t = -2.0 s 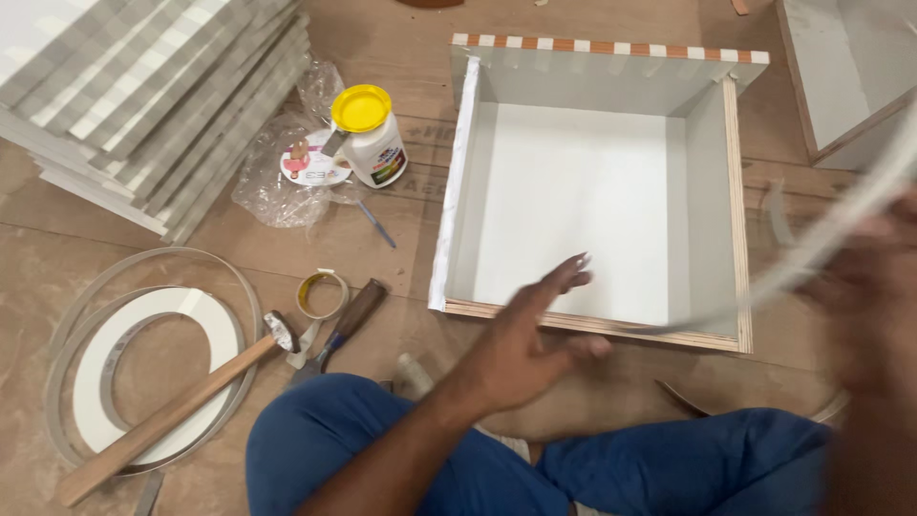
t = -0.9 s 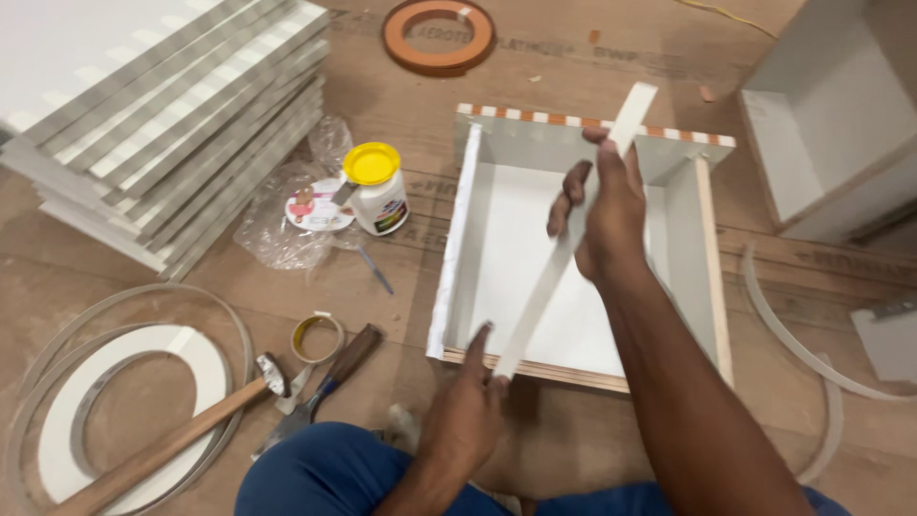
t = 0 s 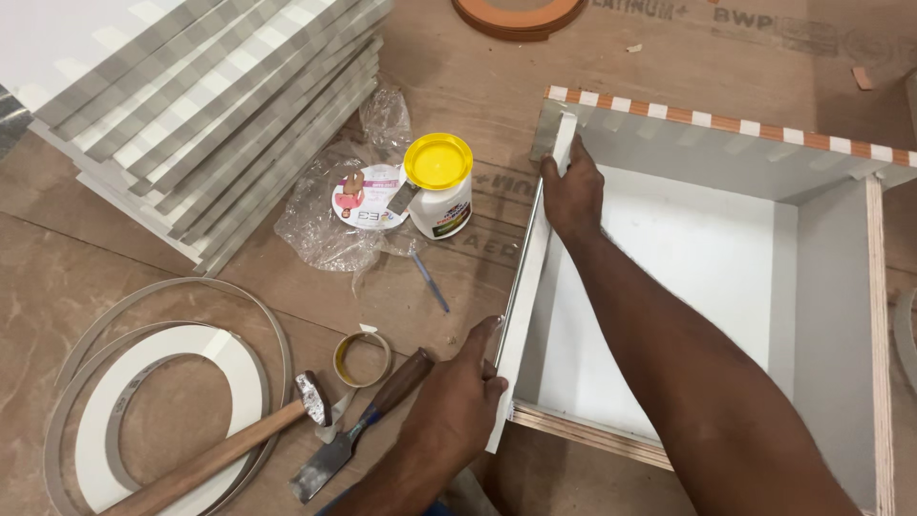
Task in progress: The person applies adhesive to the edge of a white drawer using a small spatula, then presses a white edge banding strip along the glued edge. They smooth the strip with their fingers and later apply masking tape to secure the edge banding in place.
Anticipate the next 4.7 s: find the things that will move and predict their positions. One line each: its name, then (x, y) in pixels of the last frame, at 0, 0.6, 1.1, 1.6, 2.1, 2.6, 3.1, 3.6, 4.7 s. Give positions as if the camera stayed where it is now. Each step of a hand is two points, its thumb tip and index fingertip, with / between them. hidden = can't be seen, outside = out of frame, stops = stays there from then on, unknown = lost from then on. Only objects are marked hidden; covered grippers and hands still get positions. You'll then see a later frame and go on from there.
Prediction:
white edge banding strip: (527, 280) (528, 279) (535, 275) (536, 275) (539, 275) (536, 274) (529, 274) (534, 293) (528, 307)
left hand: (503, 384)/(490, 322) (494, 388)/(483, 323) (503, 392)/(484, 319) (506, 393)/(482, 319) (509, 394)/(482, 318) (507, 392)/(483, 319) (505, 392)/(480, 318) (509, 391)/(479, 316) (505, 381)/(476, 309)
right hand: (547, 157)/(569, 134) (550, 157)/(582, 136) (553, 156)/(584, 132) (553, 157)/(584, 133) (555, 157)/(584, 132) (547, 156)/(569, 126) (558, 142)/(564, 129) (536, 334)/(527, 295) (524, 396)/(541, 346)

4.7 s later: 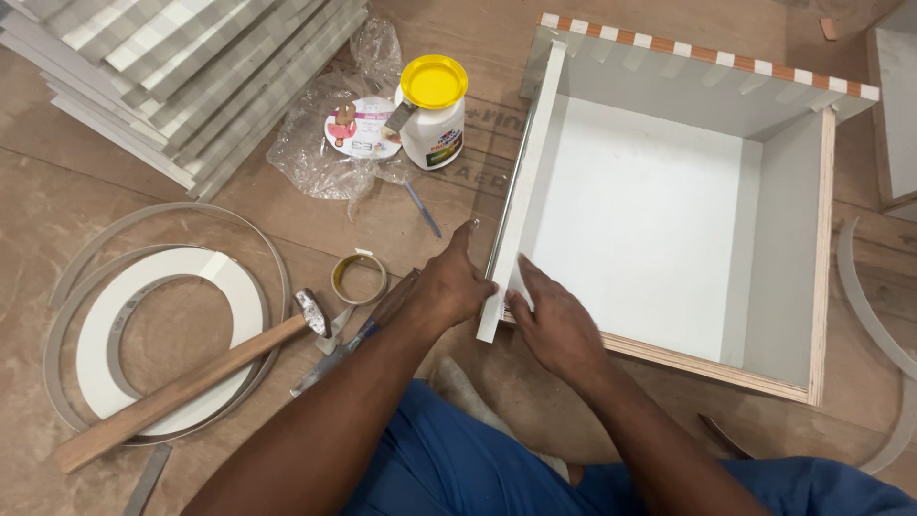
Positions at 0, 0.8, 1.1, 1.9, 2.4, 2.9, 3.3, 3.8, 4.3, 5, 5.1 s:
white edge banding strip: (523, 189) (534, 180) (534, 170) (539, 166) (547, 187) stops
left hand: (492, 286)/(467, 223) (542, 167)/(494, 148) (553, 103)/(510, 100) (563, 74)/(492, 84) (512, 227)/(446, 217) (513, 231)/(442, 215) (550, 113)/(494, 96) (552, 105)/(543, 39) (527, 192)/(518, 130) (515, 280)/(501, 213) (515, 285)/(501, 216)
right hand: (510, 298)/(526, 258) (489, 302)/(523, 301) (489, 302)/(523, 301) (487, 296)/(524, 294) (506, 308)/(534, 290) (529, 341)/(550, 307) (520, 335)/(547, 271) (516, 327)/(549, 268) (517, 324)/(551, 264) stops

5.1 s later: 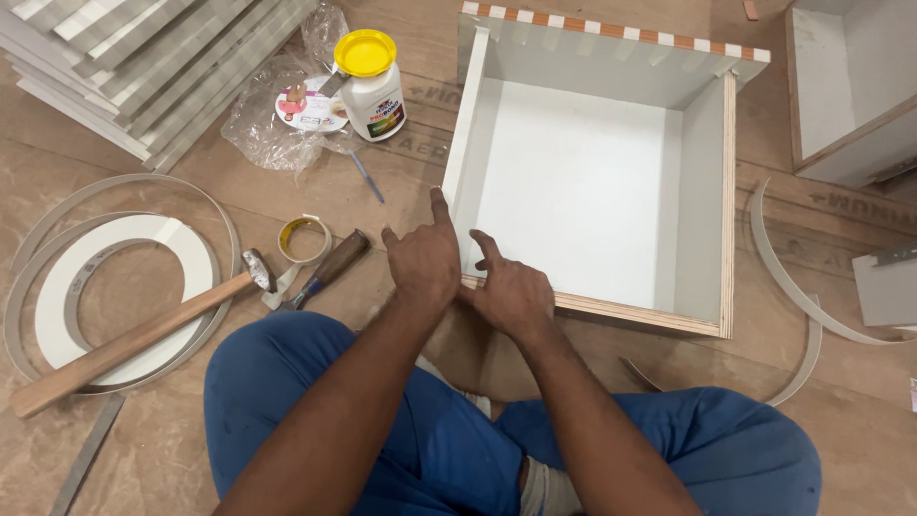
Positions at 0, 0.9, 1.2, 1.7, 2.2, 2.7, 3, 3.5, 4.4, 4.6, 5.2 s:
masking tape roll with yellow core: hidden hidden hidden hidden hidden hidden hidden hidden (272, 268) (297, 217) (437, 185)
left hand: (445, 252)/(428, 189) (445, 243)/(419, 179) (458, 154)/(434, 93) (477, 47)/outside (482, 58)/outside (488, 87)/(524, 103) (555, 236)/(515, 158) (311, 252)/(313, 222) (295, 292)/(288, 267) (297, 253)/(301, 226) (442, 189)/(466, 185)
right hand: (448, 284)/(476, 231) (450, 290)/(476, 232) (444, 291)/(473, 233) (437, 296)/(473, 250) (434, 309)/(473, 268) (597, 111)/(542, 103) (569, 99)/(519, 96) (503, 117)/(500, 111) (492, 194)/(491, 183) (482, 242)/(489, 255) (519, 266)/(540, 277)

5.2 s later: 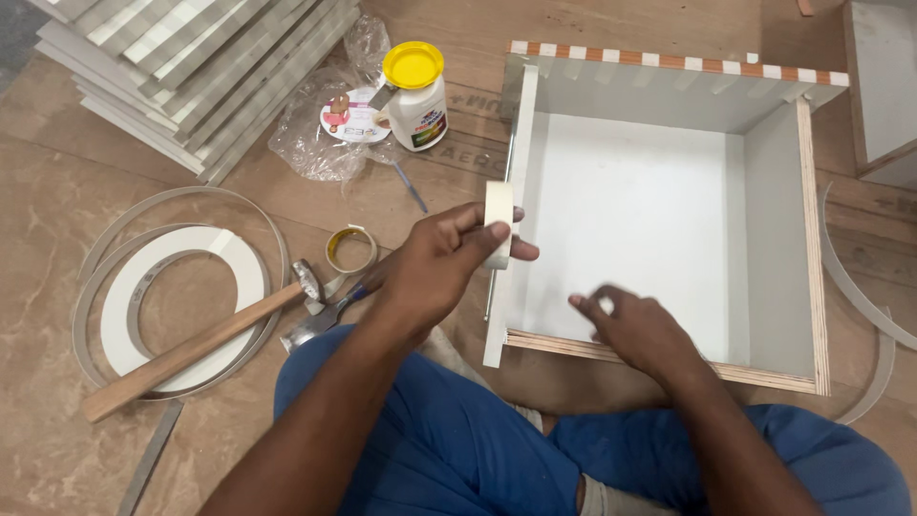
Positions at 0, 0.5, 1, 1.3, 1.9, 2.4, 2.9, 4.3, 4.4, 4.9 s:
masking tape roll with yellow core: (497, 225) (534, 219) (514, 157) (511, 84) (483, 80) (483, 83) (482, 84) (492, 126) stops
yellow jar lid: (413, 64) (413, 64) (413, 64) (413, 64) (413, 64) (413, 64) (427, 49) (456, 50) stops
left hand: (504, 231)/(525, 222) (507, 211)/(512, 204) (522, 188)/(517, 159) (520, 104)/(515, 94) (512, 67)/(493, 71) (497, 60)/(486, 77) (497, 58)/(481, 77) (518, 98)/(494, 121) (513, 99)/(495, 120) (506, 97)/(494, 109)
right hand: (571, 296)/(590, 304) (545, 243)/(563, 210) (546, 151)/(541, 148) (542, 76)/(545, 76) (548, 58)/(544, 73) (542, 70)/(546, 72) (539, 69)/(544, 72) (511, 68)/(532, 89) (508, 67)/(529, 81) (512, 78)/(545, 82)

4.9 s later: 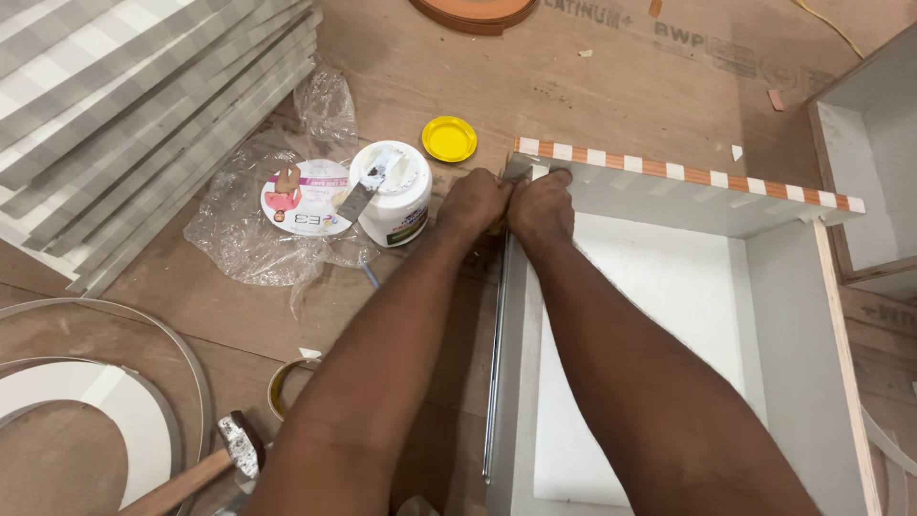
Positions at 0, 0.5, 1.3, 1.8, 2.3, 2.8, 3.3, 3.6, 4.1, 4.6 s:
masking tape roll with yellow core: (490, 225) (501, 222) (505, 202) (487, 244) (485, 246) (483, 257) (518, 232) (481, 241) (471, 261) (453, 279)
left hand: (508, 192)/(490, 198) (512, 238)/(511, 220) (516, 191)/(502, 202) (523, 222)/(482, 231) (522, 219)/(484, 241) (498, 232)/(484, 231) (514, 251)/(512, 253) (499, 233)/(487, 239) (479, 253)/(464, 266) (415, 284)/(394, 282)
right hand: (521, 178)/(556, 184) (527, 209)/(560, 190) (571, 195)/(570, 204) (545, 210)/(527, 216) (527, 203)/(547, 219) (522, 209)/(557, 182) (537, 229)/(542, 227) (599, 218)/(587, 227) (577, 241)/(575, 249) (571, 294)/(552, 309)

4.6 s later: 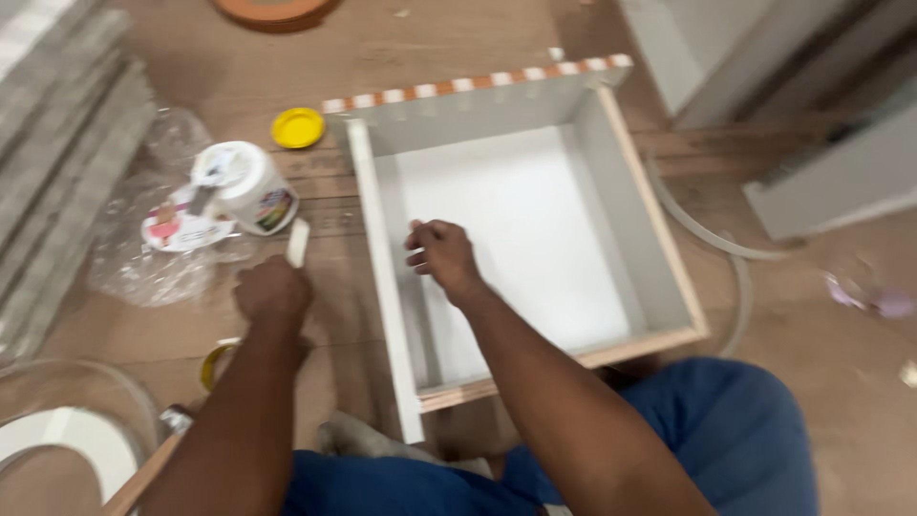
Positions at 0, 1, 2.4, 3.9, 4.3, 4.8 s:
masking tape roll with yellow core: (295, 242) (277, 282) stops
small metal spatula: (202, 198) (202, 198) (202, 198) (193, 195) (188, 193) (182, 191)
left hand: (301, 269)/(285, 276) (388, 235)/(342, 216) (385, 240)/(346, 227) (205, 202)/(176, 191) (182, 179)/(181, 171) (155, 183)/(159, 187)
right hand: (417, 223)/(412, 242) (463, 388)/(474, 346) (466, 400)/(476, 372) (418, 379)/(438, 348) stops

